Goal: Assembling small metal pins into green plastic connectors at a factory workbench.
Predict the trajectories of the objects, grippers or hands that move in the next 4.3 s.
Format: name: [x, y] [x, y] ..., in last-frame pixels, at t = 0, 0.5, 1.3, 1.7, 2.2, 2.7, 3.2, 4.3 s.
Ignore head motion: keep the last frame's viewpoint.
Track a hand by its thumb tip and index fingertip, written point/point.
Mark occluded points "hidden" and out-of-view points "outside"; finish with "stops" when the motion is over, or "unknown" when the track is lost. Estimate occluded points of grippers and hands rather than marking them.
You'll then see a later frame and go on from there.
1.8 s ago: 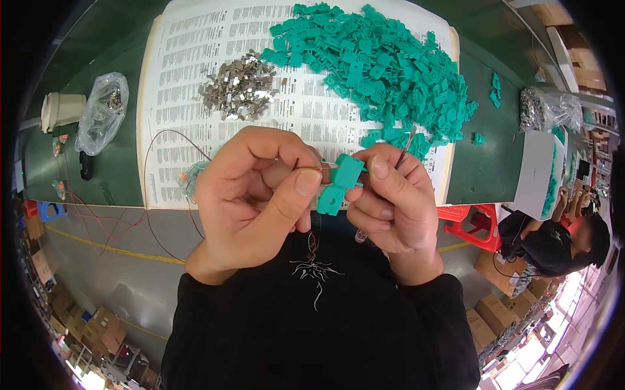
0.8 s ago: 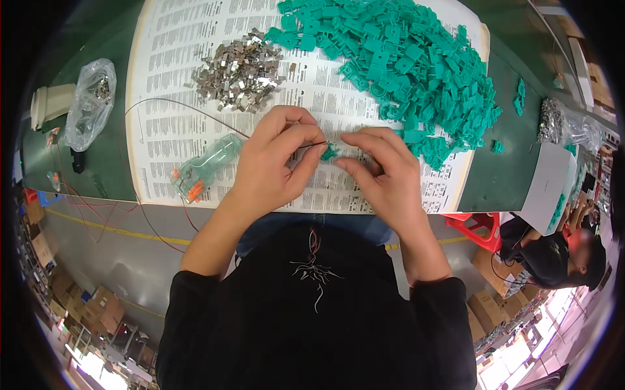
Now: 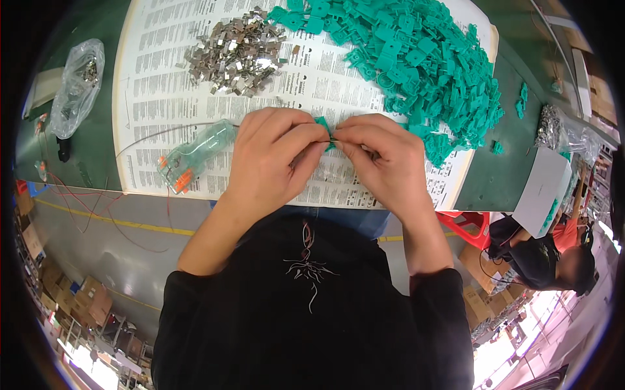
thin metal pick tool: hidden hidden hidden hidden [351, 150] [352, 159] [360, 167] [400, 163]
thin red and black wire: [117, 156] [112, 145] [117, 147] stops
left hand: [318, 145]/[320, 137] [319, 145]/[320, 138] [322, 141]/[323, 134] [319, 146]/[318, 141] [318, 152]/[319, 148] [318, 151]/[320, 150] [322, 154]/[327, 145] [323, 154]/[335, 141]
right hand: [345, 145]/[342, 135] [349, 144]/[343, 137] [353, 145]/[350, 138] [351, 145]/[348, 140] [349, 147]/[346, 142] [359, 152]/[349, 144] [361, 148]/[349, 141] [408, 154]/[375, 142]

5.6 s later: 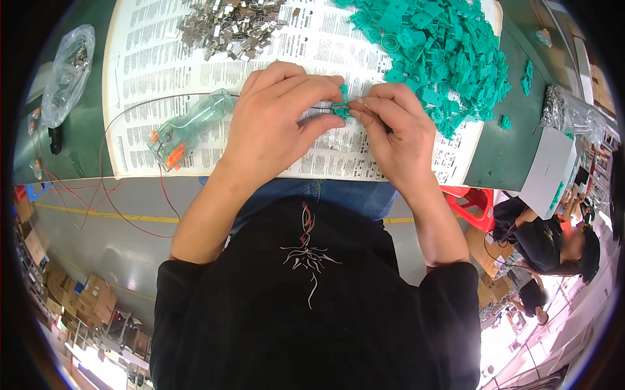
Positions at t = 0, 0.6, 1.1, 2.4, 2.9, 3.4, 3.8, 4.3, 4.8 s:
thin red and black wire: [105, 129] [103, 131] [102, 135] [104, 130] [98, 136] [98, 128] [110, 127] [117, 124] [119, 128]
left hand: [336, 120]/[334, 99] [335, 121]/[330, 110] [333, 121]/[325, 113] [325, 115]/[324, 104] [328, 121]/[326, 112] [327, 116]/[321, 110] [327, 118]/[322, 110] [331, 112]/[329, 101] [342, 115]/[333, 110]
right hand: [360, 112]/[358, 102] [357, 113]/[356, 107] [355, 113]/[359, 111] [358, 122]/[349, 106] [363, 132]/[346, 115] [373, 124]/[374, 114] [380, 123]/[381, 116] [378, 117]/[379, 114] [379, 109]/[381, 105]

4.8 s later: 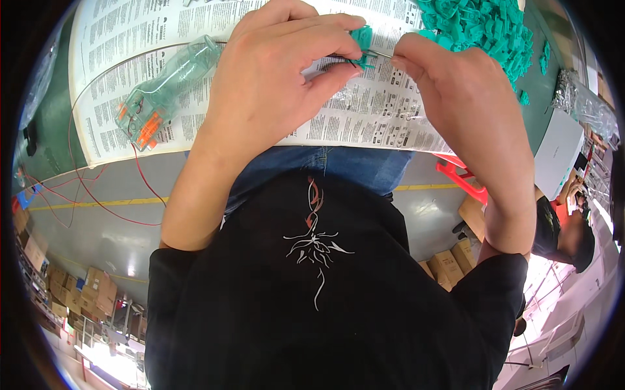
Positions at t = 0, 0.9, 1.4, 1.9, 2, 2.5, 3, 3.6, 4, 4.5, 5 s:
thin metal pick tool: [386, 56] [383, 56] [377, 56] [374, 53] [372, 53] [380, 72] [386, 88] [412, 74] [458, 89] [430, 66] outside
thin red and black wire: [73, 105] [70, 109] [68, 113] [68, 113] [68, 115] [68, 119] [78, 126] [67, 130] [58, 107] [62, 122] [63, 123]
left hand: [365, 68]/[358, 60] [345, 68]/[339, 58] [346, 70]/[340, 58] [344, 69]/[340, 55] [345, 70]/[341, 56] [345, 66]/[343, 51] [346, 77]/[352, 60] [343, 76]/[345, 65] [345, 64]/[351, 56] [348, 67]/[350, 60] [353, 65]/[355, 55]
right hand: [407, 65]/[409, 61] [415, 67]/[406, 60] [423, 74]/[401, 58] [430, 77]/[404, 60] [428, 79]/[410, 66] [423, 50]/[416, 43] [363, 83]/[372, 71] [410, 67]/[417, 60] [449, 85]/[455, 71] [397, 48]/[400, 31] outside

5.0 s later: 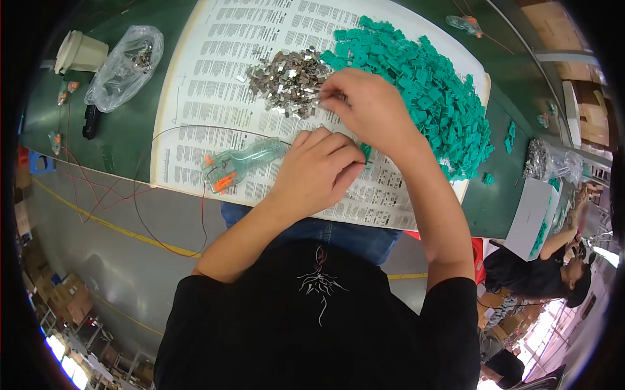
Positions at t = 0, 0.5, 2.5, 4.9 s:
thin metal pick tool: [339, 97] [339, 76] [406, 165] [404, 160]
small metal pin clip: hidden [330, 78] [367, 162] [365, 163]
right hand: [329, 101]/[326, 89] [340, 90]/[342, 82] [371, 168]/[375, 158] [368, 168]/[373, 159]

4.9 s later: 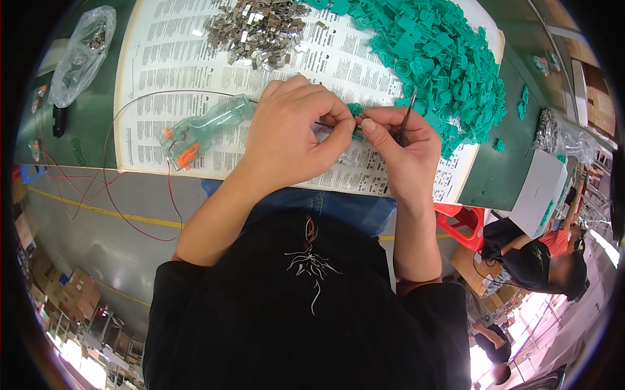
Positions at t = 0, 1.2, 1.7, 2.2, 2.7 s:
thin metal pick tool: [406, 117] [394, 122] [395, 124] [390, 124] [374, 132]
left hand: [344, 125]/[338, 126] [343, 122]/[348, 113] [343, 128]/[348, 120] stops

